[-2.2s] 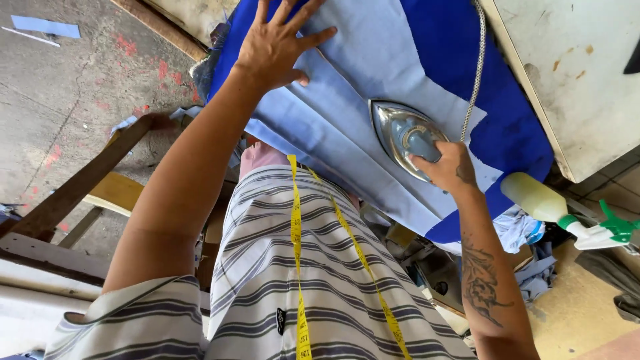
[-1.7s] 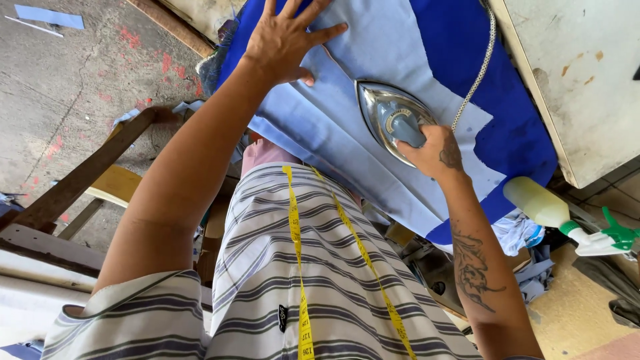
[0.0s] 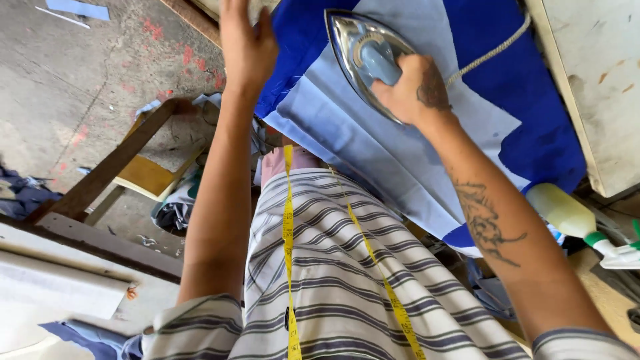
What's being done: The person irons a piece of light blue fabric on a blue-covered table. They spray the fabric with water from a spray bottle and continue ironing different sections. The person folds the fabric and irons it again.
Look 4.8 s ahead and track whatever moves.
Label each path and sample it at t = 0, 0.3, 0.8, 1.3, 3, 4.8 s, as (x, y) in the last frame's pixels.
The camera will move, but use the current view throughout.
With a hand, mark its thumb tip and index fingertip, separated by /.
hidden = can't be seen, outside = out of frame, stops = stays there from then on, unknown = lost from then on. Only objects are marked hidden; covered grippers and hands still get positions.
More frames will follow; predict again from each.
blue and chrome iron: (370, 60) (390, 60) (531, 211) (498, 223) (466, 189) (389, 111)
right hand: (372, 85)/(387, 87) (398, 72)/(405, 64) (517, 216)/(525, 230) (489, 233)/(495, 240) (457, 201)/(470, 211) (394, 131)/(409, 141)

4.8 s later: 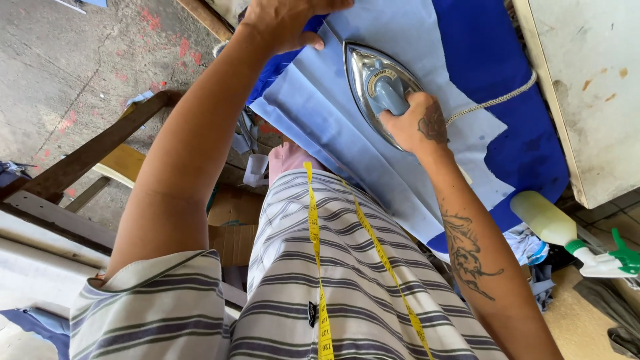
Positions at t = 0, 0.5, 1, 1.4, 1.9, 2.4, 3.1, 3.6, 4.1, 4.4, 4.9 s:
blue and chrome iron: (380, 88) (364, 51) (336, 27) outside outside outside stops
light blue fabric piece: (375, 130) (375, 130) (375, 130) (375, 130) (375, 130) (375, 130) (398, 123) (420, 119) (407, 112) (410, 117) (387, 125)
right hand: (384, 113)/(399, 124) (369, 85)/(384, 96) (346, 44)/(362, 50) outside outside (340, 38)/outside (498, 137)/(501, 141) (478, 202)/(484, 208) (431, 219)/(437, 227) (453, 229)/(456, 231) (289, 42)/outside

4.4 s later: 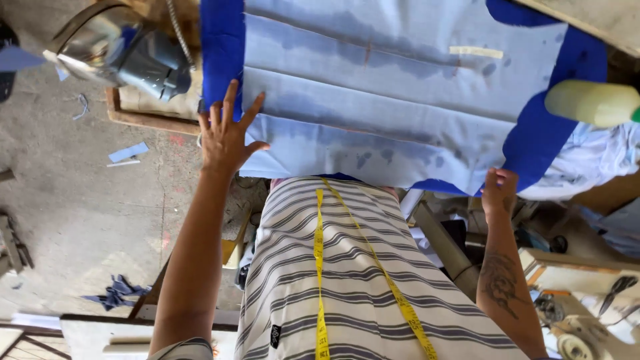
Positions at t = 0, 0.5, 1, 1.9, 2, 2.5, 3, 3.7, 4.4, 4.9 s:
blue and chrome iron: (122, 50) (122, 50) (262, 102) (484, 184) (477, 176) (467, 172) (476, 172) (461, 168) (451, 165) (443, 159)
left hand: (267, 143)/(262, 95) (258, 196)/(254, 188) (262, 220)/(265, 223) (425, 160)/(436, 127) (423, 161)/(437, 126) (423, 163)/(439, 126) (424, 158)/(434, 126) (410, 152)/(416, 126) (408, 149)/(413, 122) (390, 139)/(396, 116)
right hand: (493, 165)/(500, 166) (219, 108)/(204, 63) unknown

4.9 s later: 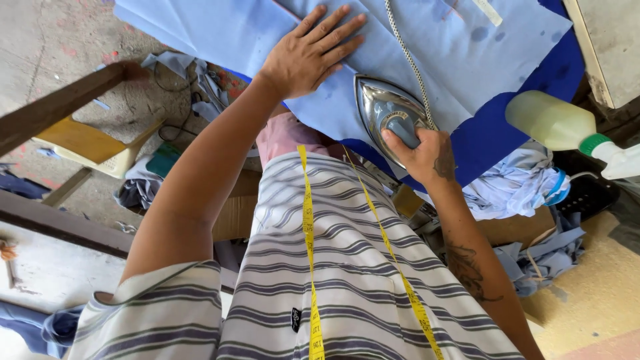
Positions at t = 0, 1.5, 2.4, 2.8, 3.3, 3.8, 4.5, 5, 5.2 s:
blue and chrome iron: (392, 116) (371, 97) (354, 80) (343, 70) (347, 81) (342, 74) (318, 52) (299, 32) (288, 22)
left hand: (342, 65)/(361, 38) (283, 42)/outside (265, 29)/outside (261, 31)/outside (259, 30)/outside (251, 5)/outside outside outside outside
right hand: (384, 136)/(408, 152) (361, 116)/(389, 139) (344, 102)/(370, 123) (332, 93)/(359, 113) (339, 103)/(367, 123) (333, 96)/(357, 116) (306, 78)/(336, 98) (284, 63)/(318, 85) (272, 54)/(308, 78)

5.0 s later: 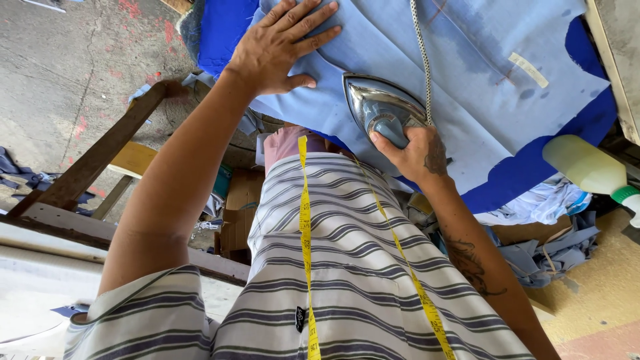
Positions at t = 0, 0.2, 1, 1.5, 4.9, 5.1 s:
blue and chrome iron: (383, 110) (377, 104) (384, 114) (368, 104) (279, 42) (261, 25)
left hand: (317, 85)/(342, 27) (318, 84)/(341, 27) (321, 69)/(339, 23) (289, 61)/outside unknown
right hand: (372, 137)/(396, 149) (364, 132)/(388, 146) (373, 141)/(396, 157) (358, 129)/(381, 145) (268, 55)/(306, 82) (243, 26)/(286, 55)

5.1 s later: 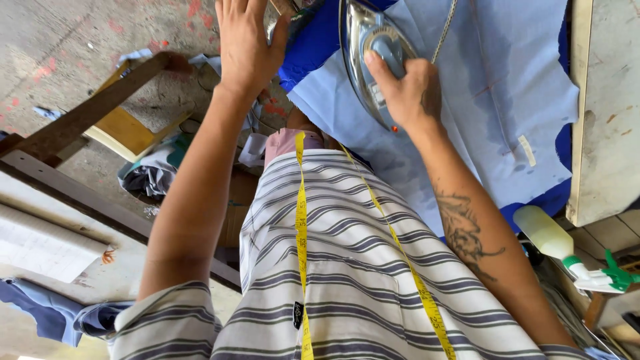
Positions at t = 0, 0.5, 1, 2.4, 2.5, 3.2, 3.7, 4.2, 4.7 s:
blue and chrome iron: (378, 58) (456, 96) (422, 147) (395, 102) (396, 104) (391, 96) (385, 74) (426, 36) (519, 210)
light blue fabric piece: (445, 100) (437, 119) (453, 121) (449, 109) stops
left hand: (287, 10)/outside (359, 44)/(349, 23) (367, 43)/(363, 38) (349, 47)/(381, 22) (348, 46)/(380, 21) (338, 63)/(348, 9) (328, 55)/(310, 3) (289, 67)/(289, 47) (440, 170)/(446, 167)
right hand: (367, 55)/(384, 88) (460, 102)/(459, 146) (419, 158)/(421, 175) (380, 108)/(403, 137) (382, 111)/(406, 140) (379, 101)/(398, 130) (374, 76)/(390, 107) outside/(440, 54) (530, 216)/(511, 246)

